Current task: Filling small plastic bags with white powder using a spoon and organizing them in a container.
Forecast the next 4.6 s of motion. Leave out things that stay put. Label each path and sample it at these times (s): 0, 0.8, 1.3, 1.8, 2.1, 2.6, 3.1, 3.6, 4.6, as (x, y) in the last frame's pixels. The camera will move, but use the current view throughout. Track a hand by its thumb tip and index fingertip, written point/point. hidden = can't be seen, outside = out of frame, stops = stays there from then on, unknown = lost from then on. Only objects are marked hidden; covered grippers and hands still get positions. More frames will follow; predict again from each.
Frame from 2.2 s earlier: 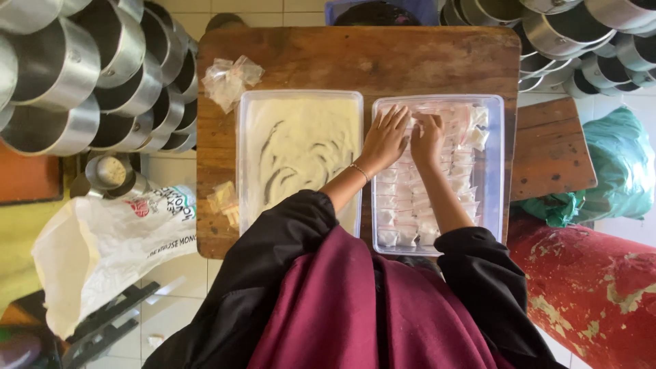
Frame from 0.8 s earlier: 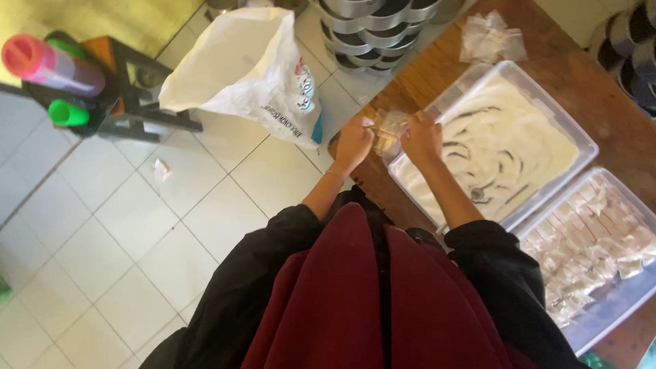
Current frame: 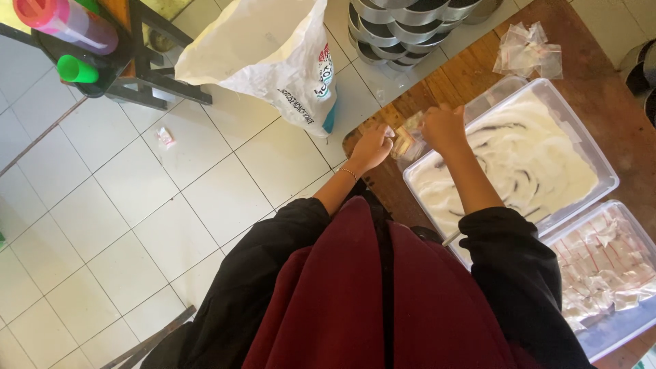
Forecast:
metal spoon: (451, 238) (451, 238) (451, 238) (451, 238) (451, 238) (451, 238) (451, 238) (498, 234) (499, 227)
small clear zip bag: (415, 123) (427, 131) (464, 141) (506, 178) (516, 192) (518, 206) (513, 213) (503, 182) (480, 166)
left hand: (389, 144)/(392, 137) (425, 129)/(416, 118) (462, 143)/(459, 137) (500, 186)/(504, 176) (509, 196)/(513, 193) (517, 202)/(512, 200) (504, 216)/(514, 213) (497, 183)/(501, 186) (482, 169)/(482, 165)
right hand: (424, 125)/(425, 124) (438, 130)/(435, 124) (472, 145)/(475, 144) (514, 187)/(515, 184) (524, 204)/(525, 202) (521, 212)/(523, 214) (510, 221)/(512, 226) (483, 247)/(475, 231) (507, 228)/(498, 220)

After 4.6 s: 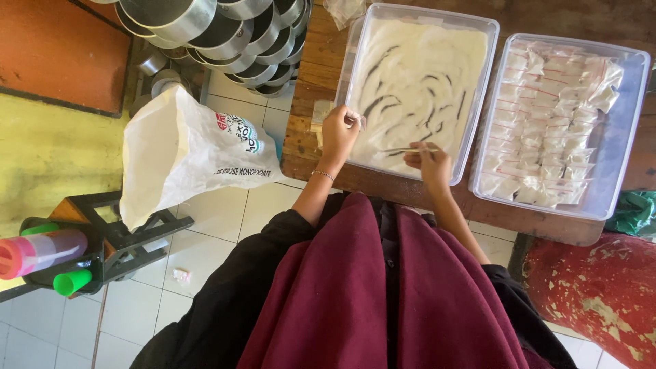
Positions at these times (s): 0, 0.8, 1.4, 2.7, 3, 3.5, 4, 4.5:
metal spoon: (410, 150) (429, 129) (407, 114) (412, 144) (432, 130) (444, 121) (433, 94) (403, 99)
small clear zip bag: (356, 121) (377, 125) (385, 119) (367, 111) (373, 112) (383, 110) (390, 112) (392, 114)
left hand: (360, 121)/(355, 119) (378, 128)/(380, 128) (384, 123)/(388, 121) (367, 109)/(365, 107) (375, 110)/(373, 110) (384, 114)/(386, 112) (391, 114)/(390, 112) (398, 117)/(391, 116)
right hand: (425, 143)/(414, 143) (468, 120)/(453, 124) (412, 105)/(416, 109) (431, 138)/(420, 141) (465, 127)/(451, 130) (484, 120)/(468, 125) (458, 89)/(446, 98) (410, 113)/(412, 109)

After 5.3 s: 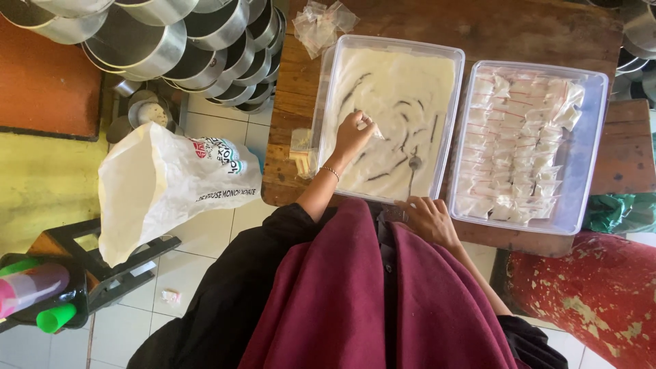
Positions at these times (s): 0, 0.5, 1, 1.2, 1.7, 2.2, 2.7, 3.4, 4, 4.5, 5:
small clear zip bag: (373, 128) (388, 139) (391, 140) (390, 139) (388, 143) (381, 148) (371, 155) (400, 162) (471, 157) (507, 121) (507, 96)
left hand: (376, 128)/(369, 126) (388, 131)/(383, 133) (385, 136)/(391, 130) (386, 133)/(389, 130) (385, 133)/(388, 127) (380, 137)/(381, 136) (367, 143)/(368, 142) (402, 152)/(400, 152) (470, 150)/(472, 147) (504, 120)/(501, 107) (510, 108)/(517, 83)
right hand: (400, 218)/(402, 203) (396, 138)/(399, 136) (395, 130)/(400, 131) (402, 128)/(407, 128) (395, 131)/(397, 132) (388, 137)/(390, 138) (381, 146)/(379, 150) (412, 158)/(412, 159) (490, 154)/(489, 153) (519, 115)/(522, 116) (511, 93)/(516, 91)

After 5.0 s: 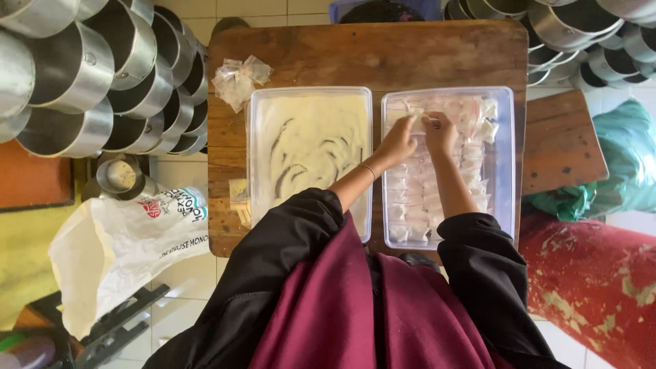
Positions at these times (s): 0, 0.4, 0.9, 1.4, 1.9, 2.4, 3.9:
left hand: (413, 139)/(416, 114) (404, 151)/(411, 124) (329, 136)/(320, 113) (200, 202)/(197, 190) (224, 222)/(224, 214) (226, 221)/(229, 214) (219, 203)/(215, 198)
right hand: (424, 117)/(429, 114) (422, 118)/(431, 107) (340, 124)/(337, 114) (218, 200)/(210, 198) (231, 212)/(225, 195) (229, 205)/(236, 200) (219, 210)/(216, 200)

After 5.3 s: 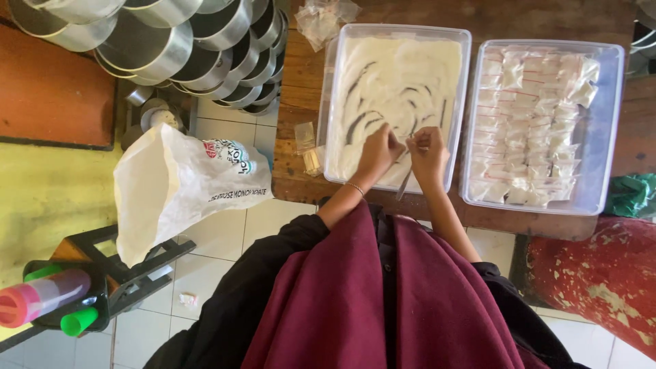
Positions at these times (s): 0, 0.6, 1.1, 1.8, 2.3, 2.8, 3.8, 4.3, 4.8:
metal spoon: (405, 181) (405, 181) (403, 174) (444, 77) (387, 121) (405, 125) (400, 107) (391, 101) (417, 73)
small clear zip bag: (404, 139) (391, 131) (364, 120) (344, 128) (329, 125) (340, 124) (371, 117) (367, 119) (341, 135)
left hand: (404, 149)/(394, 143) (396, 136)/(395, 135) (365, 122)/(364, 119) (351, 126)/(348, 120) (337, 122)/(335, 120) (348, 124)/(344, 121) (373, 124)/(373, 121) (368, 119)/(367, 118) (346, 138)/(345, 134)
right hand: (411, 141)/(419, 135) (423, 150)/(424, 139) (407, 170)/(411, 175) (457, 91)/(451, 85) (402, 112)/(391, 116) (439, 118)/(427, 120) (412, 93)/(408, 102) (396, 92)/(398, 94) (442, 80)/(430, 70)

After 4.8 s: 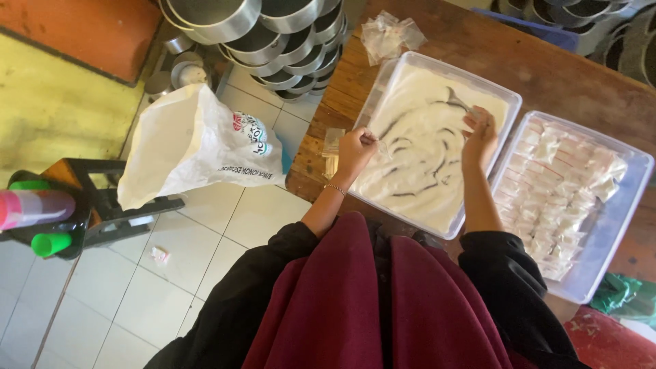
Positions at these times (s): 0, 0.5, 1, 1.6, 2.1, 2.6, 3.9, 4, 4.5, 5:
metal spoon: (464, 107) (415, 140) (458, 154) (457, 155) (436, 145) (446, 161) (425, 209) stops
small clear zip bag: (371, 141) (357, 134) (390, 140) (405, 143) (411, 144) (400, 140) (421, 158) (422, 159) (433, 168) (454, 182)
left hand: (375, 145)/(375, 142) (364, 138)/(363, 133) (391, 145)/(391, 140) (406, 151)/(405, 149) (410, 150)/(410, 145) (403, 138)/(397, 140) (427, 151)/(426, 147) (426, 149)/(426, 146) (438, 158)/(435, 154) (463, 172)/(456, 170)
right hand: (485, 121)/(477, 108) (439, 134)/(426, 135) (499, 154)/(480, 154) (505, 149)/(484, 153) (444, 135)/(447, 141) (439, 167)/(445, 170) (434, 152)/(436, 152) (436, 153)/(438, 154) (450, 160)/(445, 161) (464, 180)/(464, 181)

